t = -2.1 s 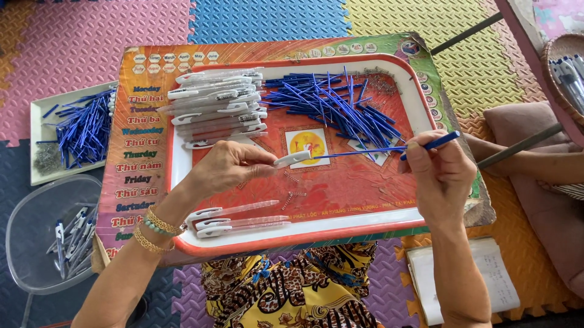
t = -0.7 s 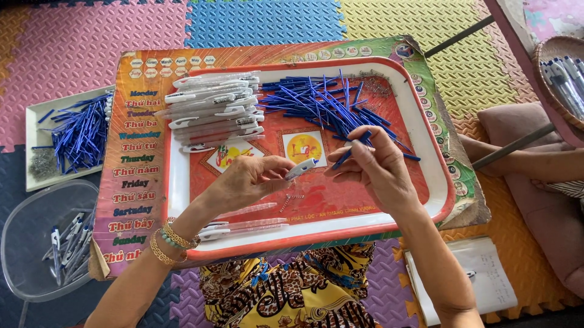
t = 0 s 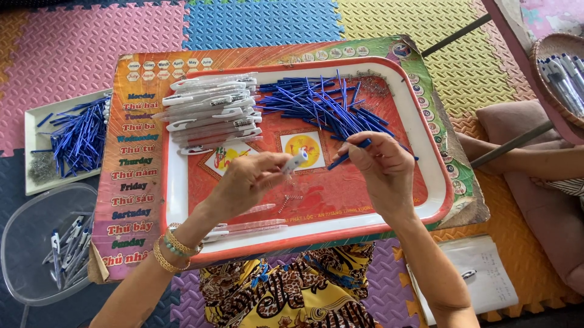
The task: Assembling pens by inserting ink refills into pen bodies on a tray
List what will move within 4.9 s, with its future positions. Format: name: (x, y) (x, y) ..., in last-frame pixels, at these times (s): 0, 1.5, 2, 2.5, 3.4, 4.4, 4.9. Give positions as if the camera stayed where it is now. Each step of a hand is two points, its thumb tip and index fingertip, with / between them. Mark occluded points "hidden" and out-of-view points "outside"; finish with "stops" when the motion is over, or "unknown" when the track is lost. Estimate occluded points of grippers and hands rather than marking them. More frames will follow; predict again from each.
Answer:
clear pen barrel with white clip: (289, 167) (283, 168) (300, 162) (301, 151) (291, 169) (292, 174) (287, 172)
dark blue plunger tube: (349, 154) (342, 153) (330, 168) (348, 170) (339, 162) (333, 160) (355, 149)
left hand: (287, 174)/(296, 158) (289, 171)/(296, 150) (292, 161)/(301, 155) (300, 166)/(306, 156) (291, 173)/(304, 161) (287, 183)/(298, 167) (283, 181)/(293, 164)
right hand: (350, 147)/(348, 140) (341, 140)/(337, 139) (332, 143)/(318, 142) (353, 147)/(340, 147) (346, 163)/(341, 153) (327, 158)/(327, 151) (358, 142)/(356, 138)

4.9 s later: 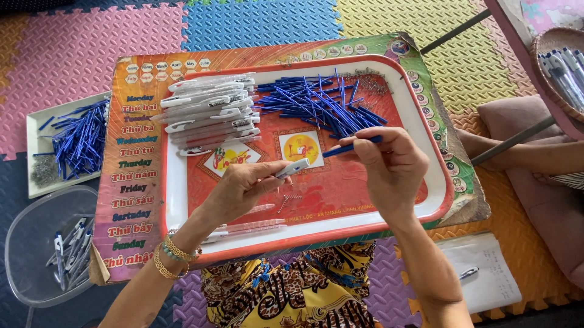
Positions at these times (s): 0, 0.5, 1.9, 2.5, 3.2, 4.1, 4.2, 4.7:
clear pen barrel with white clip: (285, 171) (288, 173) (146, 154) (54, 229) hidden hidden hidden hidden
dark blue plunger tube: (351, 147) (333, 155) (160, 137) (52, 215) hidden hidden hidden hidden
clear pen barrel with white clip: (256, 209) (256, 209) (256, 209) (256, 209) (256, 209) (234, 197) (232, 196) (221, 191)
thin blue ink refill: hidden hidden hidden hidden (331, 120) (337, 178) (334, 177) (356, 172)
left hand: (281, 181)/(291, 163) (282, 183)/(293, 166) (155, 175)/(153, 152) (59, 219)/(49, 224) (287, 187)/(288, 178) (302, 186)/(306, 173) (291, 191)/(292, 172) (238, 171)/(235, 148)
right hand: (354, 139)/(353, 136) (335, 150)/(334, 143) (334, 161)/(332, 144) (326, 124)/(329, 119) (334, 134)/(333, 128) (308, 186)/(307, 178) (311, 185)/(311, 178) (328, 177)/(325, 171)

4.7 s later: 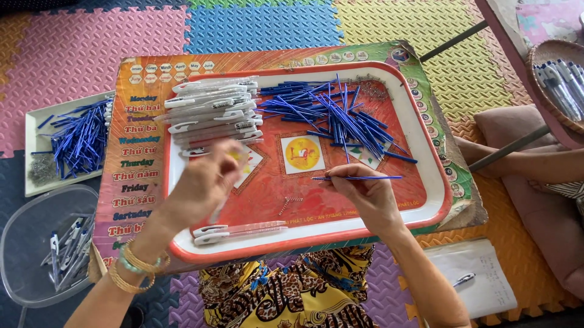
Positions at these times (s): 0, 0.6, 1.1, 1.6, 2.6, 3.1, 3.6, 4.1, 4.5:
clear pen barrel with white clip: (224, 193) (248, 161) (266, 184) (273, 183) (301, 184) (293, 181) stops
thin blue ink refill: (358, 178) (342, 196) (353, 183) (287, 169) hidden hidden hidden hidden hidden
dark blue plunger tube: (401, 158) (401, 158) (401, 158) (393, 156) (314, 190) (346, 172) (339, 178) (335, 176) (334, 174)
left hand: (241, 174)/(239, 151) (224, 143)/(214, 132) (246, 190)/(245, 183) (269, 197)/(277, 177) (302, 198)/(307, 179) (289, 193)/(297, 173) stops
right hand: (330, 182)/(327, 176) (308, 195)/(311, 193) (316, 186)/(318, 182) (386, 162)/(387, 147) (323, 199)/(322, 183) (357, 174)/(359, 162) (341, 180)/(341, 169) (331, 179)/(331, 170) (332, 177)/(337, 164)

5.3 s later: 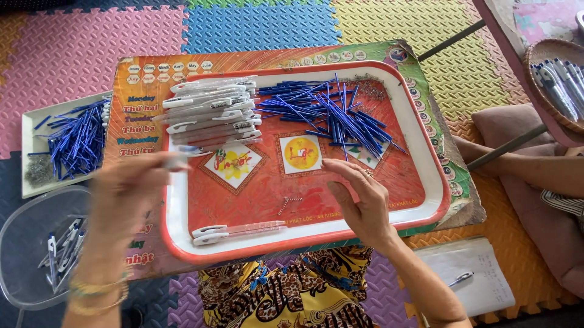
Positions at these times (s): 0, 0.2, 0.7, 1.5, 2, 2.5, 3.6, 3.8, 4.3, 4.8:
clear pen barrel with white clip: (173, 161) (38, 157) hidden hidden hidden hidden hidden hidden hidden hidden
dark blue plunger tube: (190, 150) (40, 136) hidden hidden hidden hidden hidden hidden hidden hidden
clear pen barrel with white clip: (238, 227) (238, 227) (238, 227) (238, 227) (238, 227) (238, 227) (261, 223) (260, 220) (262, 186) (251, 154)
thin blue ink refill: (345, 149) (345, 149) (345, 149) (376, 161) (363, 170) (356, 173) (359, 180) (363, 180) (359, 179) (351, 187)
small metal spring: (293, 200) (293, 200) (293, 200) (295, 195) (308, 177) (313, 179) (321, 187) (326, 185) (315, 182) (309, 183)
left hand: (169, 176)/(175, 157) (50, 169)/(46, 159) (44, 210)/(7, 206) (293, 199)/(291, 192) (303, 179)/(310, 174) (304, 184)/(313, 179) (266, 231)/(270, 213) (265, 220)/(269, 214) (275, 175)/(279, 161) (223, 136)/(215, 126)
right hand: (333, 185)/(329, 164) (329, 184)/(326, 167) (370, 155)/(367, 145) (375, 164)/(376, 160) (371, 167)/(377, 164) (366, 170)/(371, 167) (353, 181)/(353, 178) (357, 180)/(357, 177) (350, 178)/(353, 176) (338, 184)/(342, 184)

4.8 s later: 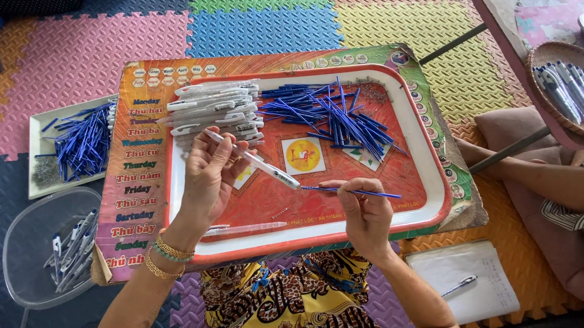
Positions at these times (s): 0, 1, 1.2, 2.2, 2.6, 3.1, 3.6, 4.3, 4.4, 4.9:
clear pen barrel with white clip: (253, 159) (287, 171) (284, 166) (295, 176) (294, 177) (299, 179) (299, 177) (159, 151) (66, 137) hidden
thin blue ink refill: (351, 191) (313, 152) hidden hidden hidden hidden hidden hidden hidden hidden
dark blue plunger tube: hidden hidden (342, 146) (344, 155) (337, 157) (341, 161) (337, 161) (177, 138) (74, 120) hidden
left hand: (226, 141)/(218, 131) (277, 184)/(284, 171) (279, 182)/(286, 165) (286, 186)/(299, 169) (286, 188)/(300, 170) (288, 189)/(301, 172) (289, 188)/(301, 170) (159, 166)/(164, 149) (77, 154)/(81, 141) (60, 199)/(35, 186)
right hand: (339, 188)/(343, 189) (332, 157)/(332, 136) (356, 147)/(349, 137) (336, 163)/(338, 152) (328, 162)/(328, 152) (329, 165)/(331, 149) (329, 167)/(340, 136) (361, 150)/(359, 131) (362, 144)/(359, 133) (336, 122)/(339, 120)

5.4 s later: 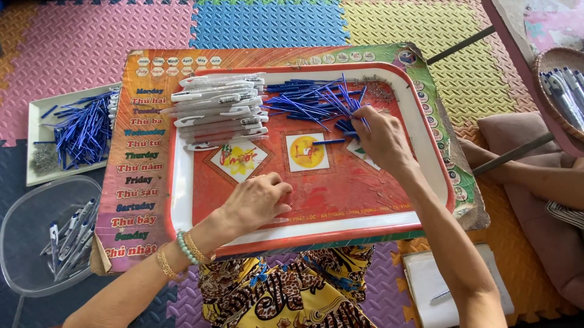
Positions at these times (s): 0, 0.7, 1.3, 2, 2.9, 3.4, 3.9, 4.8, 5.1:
clear pen barrel with white clip: (272, 220) (272, 220) (272, 220) (243, 159) (280, 204) (287, 188) (291, 174) (301, 178) (297, 179)
thin blue ink refill: (360, 117) (338, 189) (334, 195) (353, 202) (339, 198) hidden hidden hidden hidden
dark blue plunger tube: hidden hidden hidden hidden hidden (351, 138) (365, 142) (339, 159) (340, 159)
small metal spring: (285, 204) (294, 200) (298, 202) (310, 196) hidden hidden hidden hidden hidden
left hand: (286, 210)/(284, 195) (288, 202)/(290, 197) (294, 208)/(296, 193) (226, 139)/(213, 116) (282, 213)/(287, 201) (290, 199)/(296, 185) (290, 185)/(298, 165) (294, 185)/(306, 168) (297, 190)/(307, 169)
right hand: (356, 124)/(354, 117) (314, 198)/(314, 192) (305, 205)/(308, 198) (317, 201)/(323, 195) (301, 202)/(305, 197) (346, 157)/(348, 137) (353, 154)/(355, 144) (329, 162)/(330, 159) (338, 157)/(335, 147)

